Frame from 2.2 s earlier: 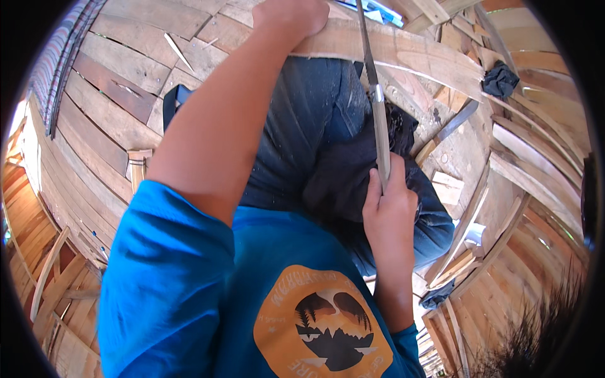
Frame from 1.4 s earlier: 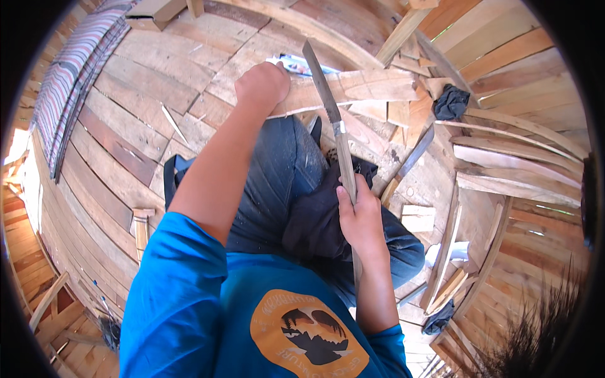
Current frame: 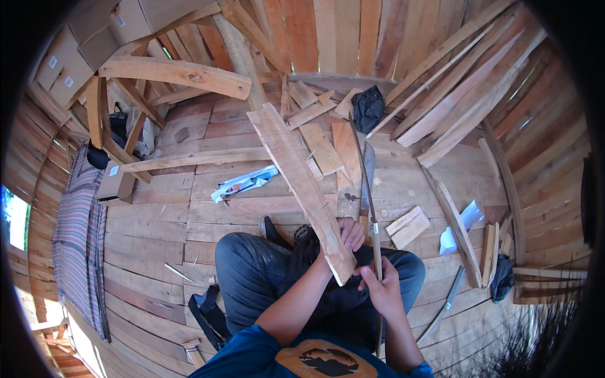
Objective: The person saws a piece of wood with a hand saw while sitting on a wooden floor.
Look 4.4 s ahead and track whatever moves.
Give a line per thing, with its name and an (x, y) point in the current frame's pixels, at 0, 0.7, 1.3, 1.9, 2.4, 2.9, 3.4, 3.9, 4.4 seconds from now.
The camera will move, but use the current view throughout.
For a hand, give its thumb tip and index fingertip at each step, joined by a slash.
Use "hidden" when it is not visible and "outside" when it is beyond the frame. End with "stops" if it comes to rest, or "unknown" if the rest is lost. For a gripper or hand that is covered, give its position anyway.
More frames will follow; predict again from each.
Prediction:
hand saw with wooden handle: (374, 230) (368, 205) (325, 168) (315, 156) (331, 150) (328, 249) (304, 251) stops
short pale wooden plank: (304, 189) (270, 258) (257, 254) (254, 251) (249, 239) (246, 235) stops
left hand: (337, 223)/(341, 239) (290, 261)/(312, 258) (229, 248)/(210, 232) (247, 262)/(217, 255) (240, 248)/(219, 255) (237, 241)/(222, 260) stops
right hand: (362, 266)/(368, 270) (346, 264)/(360, 254) (322, 220)/(332, 212) (317, 205)/(320, 201) (334, 232)/(328, 218) (341, 283)/(342, 277) (324, 280)/(326, 274) stops

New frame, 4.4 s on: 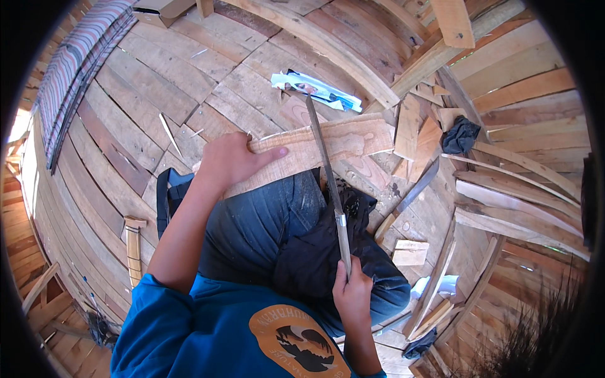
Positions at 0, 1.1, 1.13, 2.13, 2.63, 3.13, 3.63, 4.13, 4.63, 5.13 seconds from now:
hand saw with wooden handle: (340, 220) (339, 213) (339, 214) (339, 196) (339, 188) (339, 204) (341, 200) (335, 183) (340, 212) (339, 206)
short pale wooden plank: (298, 151) (296, 156) (297, 157) (297, 141) (299, 137) (299, 152) (300, 152) (296, 137) (299, 138) (300, 141)
left hand: (284, 152)/(241, 157) (288, 149)/(240, 156) (289, 150)/(240, 156) (285, 143)/(240, 146) (284, 139)/(242, 143) (287, 141)/(244, 147) (290, 141)/(245, 143) (283, 133)/(245, 143) (283, 133)/(243, 139) (284, 133)/(243, 148)
right hand: (340, 263)/(344, 257) (338, 259)/(343, 261) (339, 260)/(343, 263) (338, 248)/(344, 253) (341, 245)/(346, 249) (339, 256)/(344, 257) (339, 253)/(344, 255) (334, 244)/(339, 248) (337, 261)/(342, 263) (338, 253)/(342, 257)

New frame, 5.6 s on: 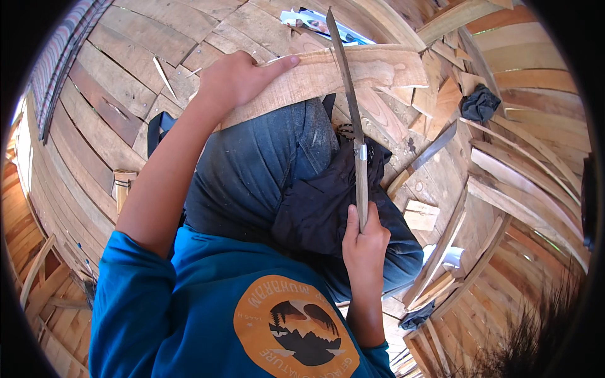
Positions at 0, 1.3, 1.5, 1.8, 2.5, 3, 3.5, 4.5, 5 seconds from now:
hand saw with wooden handle: (361, 152) (360, 156) (362, 126) (361, 128) (367, 155) (358, 118) (357, 126) (357, 161) (364, 182)
short pale wooden plank: (312, 76) (309, 92) (308, 73) (308, 74) (313, 75) (312, 76) (316, 74) (311, 92) (308, 90)
left hand: (294, 62)/(247, 85) (304, 72)/(249, 80) (298, 64)/(248, 77) (298, 57)/(248, 72) (301, 57)/(244, 73) (293, 53)/(241, 74) (294, 51)/(241, 69) (304, 62)/(249, 70) (304, 59)/(252, 66)
right hand: (352, 207)/(357, 211) (350, 214)/(354, 219) (351, 197)/(356, 201) (352, 196)/(357, 201) (354, 209)/(359, 211) (349, 194)/(354, 200) (349, 198)/(355, 205) (349, 216)/(353, 221) (347, 231)/(352, 235)

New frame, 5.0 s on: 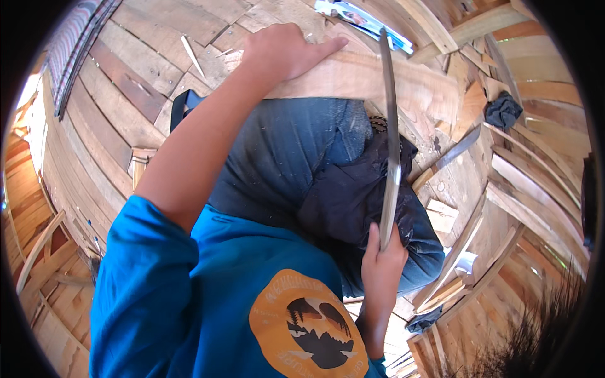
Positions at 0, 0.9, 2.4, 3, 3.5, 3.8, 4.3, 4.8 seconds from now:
hand saw with wooden handle: (394, 172) (395, 189) (396, 118) (390, 115) (392, 112) (388, 195) (387, 104) (387, 174)
short pale wooden plank: (342, 76) (342, 68) (343, 57) (347, 60) (348, 60) (346, 67) (348, 64) (347, 57)
left hand: (340, 44)/(285, 48) (340, 40)/(286, 46) (330, 27)/(277, 43) (329, 30)/(280, 43) (332, 33)/(282, 46) (325, 27)/(273, 44) stops
right hand: (375, 220)/(378, 225) (374, 231)/(377, 234) (381, 185)/(385, 192) (377, 185)/(381, 195) (376, 179)/(379, 186) (368, 236)/(370, 241) (378, 174)/(382, 183) (366, 223)/(367, 230)

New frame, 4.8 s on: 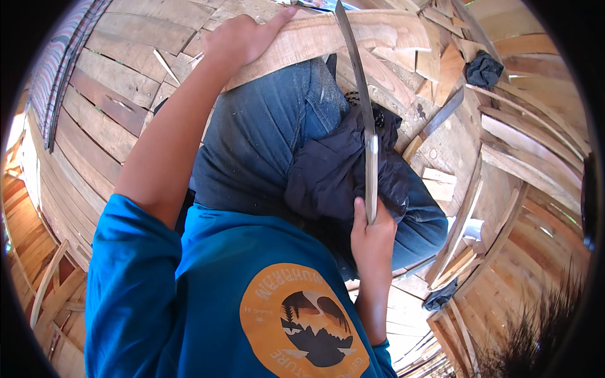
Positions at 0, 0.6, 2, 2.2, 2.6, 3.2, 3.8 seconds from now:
hand saw with wooden handle: (372, 144) (371, 139) (417, 138) (428, 140) (441, 142) (423, 142) (415, 142)
short pale wooden plank: (314, 38) (310, 34) (297, 44) (309, 31) (299, 42) (323, 70) (320, 75)
left hand: (287, 12)/(239, 36) (286, 10)/(239, 33) (269, 88)/(238, 38) (245, 71)/(243, 53) (222, 59)/(250, 81) (228, 108)/(245, 76) (224, 114)/(245, 73)
right hand: (358, 196)/(360, 204) (359, 192)/(360, 199) (393, 191)/(393, 199) (399, 191)/(399, 195) (410, 189)/(408, 192) (405, 191)/(396, 200) (401, 191)/(391, 200)

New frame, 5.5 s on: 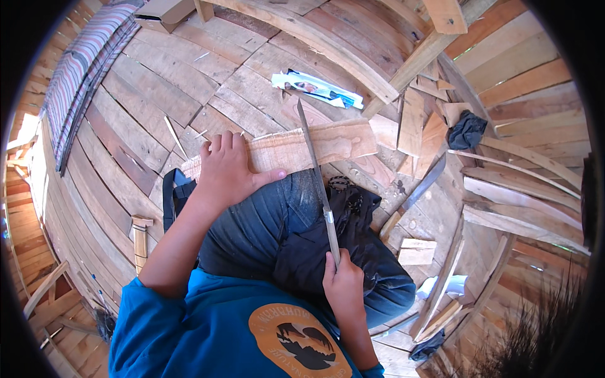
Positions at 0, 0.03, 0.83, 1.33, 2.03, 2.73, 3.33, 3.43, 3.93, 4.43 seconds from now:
hand saw with wooden handle: (329, 217) (328, 217) (334, 224) (341, 243) (333, 209) (333, 209) (338, 225) (341, 238) (334, 205) (336, 191)
short pale wooden plank: (282, 152) (282, 152) (292, 145) (297, 143) (295, 140) (295, 140) (300, 136) (302, 139) (297, 136) (298, 135)
left hand: (280, 177)/(237, 141) (283, 175)/(237, 141) (296, 166)/(240, 138) (295, 160)/(241, 130) (298, 157)/(247, 130) (289, 154)/(242, 135) (294, 151)/(250, 136) (293, 149)/(250, 135) (293, 146)/(249, 137) (290, 141)/(249, 135)
right hand: (329, 254)/(333, 257) (328, 254)/(333, 257) (332, 263)/(337, 268) (333, 271)/(338, 276) (328, 252)/(333, 257) (328, 251)/(333, 257) (330, 263)/(337, 267) (331, 269)/(337, 273) (329, 251)/(336, 258) (330, 245)/(337, 251)

